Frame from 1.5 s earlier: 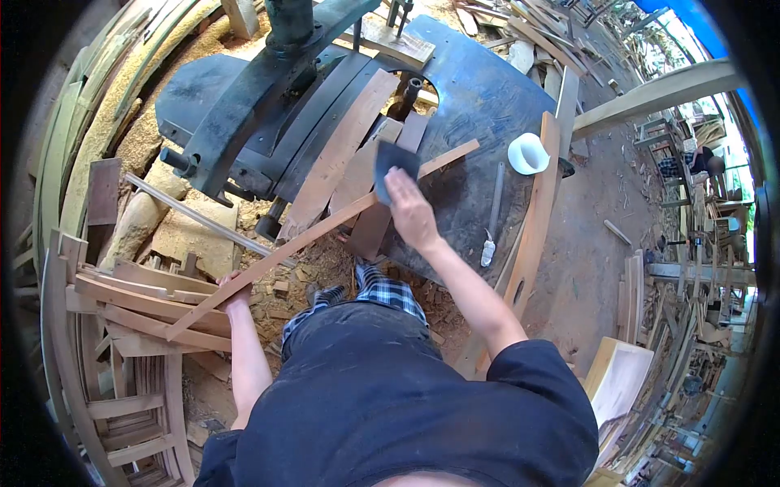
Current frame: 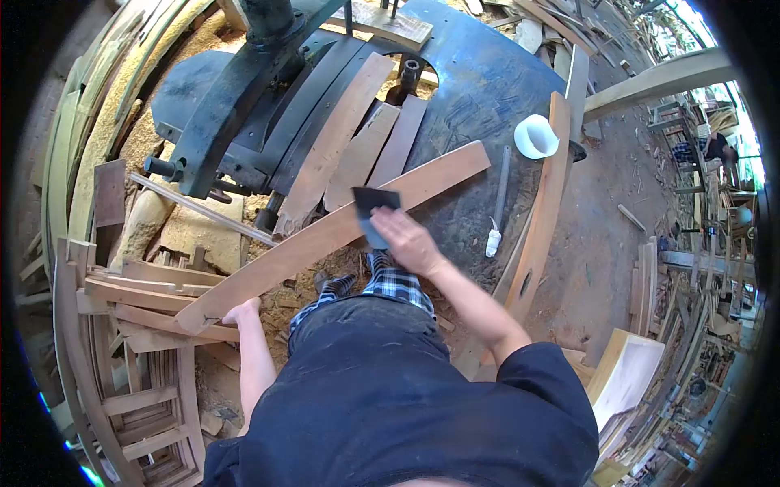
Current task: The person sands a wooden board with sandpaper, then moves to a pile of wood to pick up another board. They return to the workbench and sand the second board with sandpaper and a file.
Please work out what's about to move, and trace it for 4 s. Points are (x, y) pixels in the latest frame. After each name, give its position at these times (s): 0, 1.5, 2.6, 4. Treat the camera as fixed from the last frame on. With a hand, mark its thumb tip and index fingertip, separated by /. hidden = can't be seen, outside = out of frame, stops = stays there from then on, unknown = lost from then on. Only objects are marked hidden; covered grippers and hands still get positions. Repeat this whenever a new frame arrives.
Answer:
long curved wooden board: (331, 234) (335, 217) (314, 231) (330, 216)
dark sandpaper sheet: (377, 212) (459, 140) (245, 244) (251, 267)
left hand: (223, 308)/(226, 287) (211, 312)/(226, 293) (207, 292)/(210, 284) (199, 286)/(211, 283)
right hand: (398, 229)/(384, 209) (443, 160)/(448, 146) (262, 260)/(255, 248) (279, 284)/(265, 270)

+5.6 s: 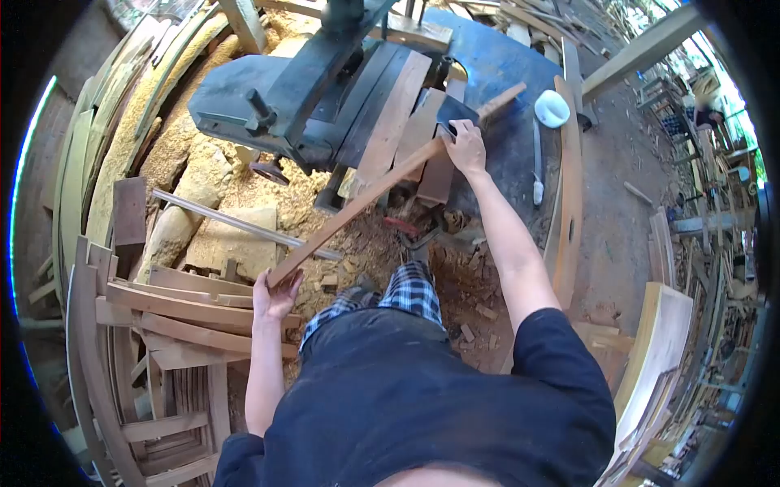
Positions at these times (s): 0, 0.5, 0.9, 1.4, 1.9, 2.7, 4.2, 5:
long curved wooden board: (392, 178) (399, 173) (406, 166) (418, 162) (410, 178) (398, 170) (395, 180) (405, 181)
dark sandpaper sheet: (456, 117) (377, 176) (387, 167) (488, 104) (528, 81) (431, 136) (315, 240) (411, 153)
left hand: (266, 270)/(283, 265) (267, 269)/(281, 261) (264, 268)/(272, 263) (260, 247)/(279, 252) (273, 248)/(286, 248) (288, 248)/(291, 238) (276, 283)/(290, 275) (327, 280)/(318, 266)
right hand: (445, 130)/(453, 117) (404, 194)/(390, 172) (413, 179)/(403, 160) (479, 122)/(484, 108) (517, 91)/(521, 86) (446, 157)/(437, 136) (344, 247)/(323, 234) (415, 184)/(407, 165)

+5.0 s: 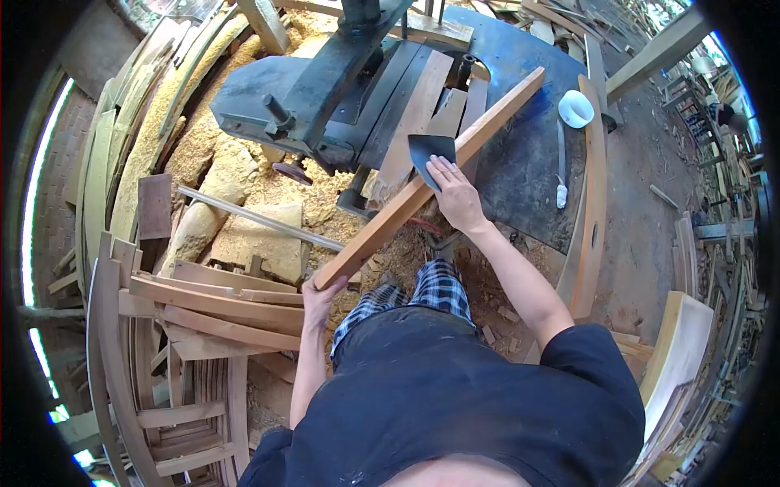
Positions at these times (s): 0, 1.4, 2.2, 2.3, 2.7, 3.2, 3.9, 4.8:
long curved wooden board: (427, 184) (467, 144) (459, 154) (461, 151) (459, 154) (458, 155) (443, 173) (459, 158)
dark sandpaper sheet: (431, 156) (485, 104) (503, 94) (519, 88) (475, 118) (484, 114) (542, 74) (437, 176)
left hand: (346, 280)/(338, 266) (383, 235)/(362, 202) (407, 222)/(400, 201) (408, 221)/(401, 201) (408, 219)/(398, 199) (411, 216)/(401, 200) (376, 261)/(360, 243) (383, 242)/(372, 212)
right hand: (435, 187)/(427, 168) (482, 129)/(482, 108) (513, 117)/(505, 105) (519, 106)/(514, 95) (496, 131)/(485, 118) (506, 125)/(497, 107) (532, 84)/(535, 77) (463, 192)/(446, 173)

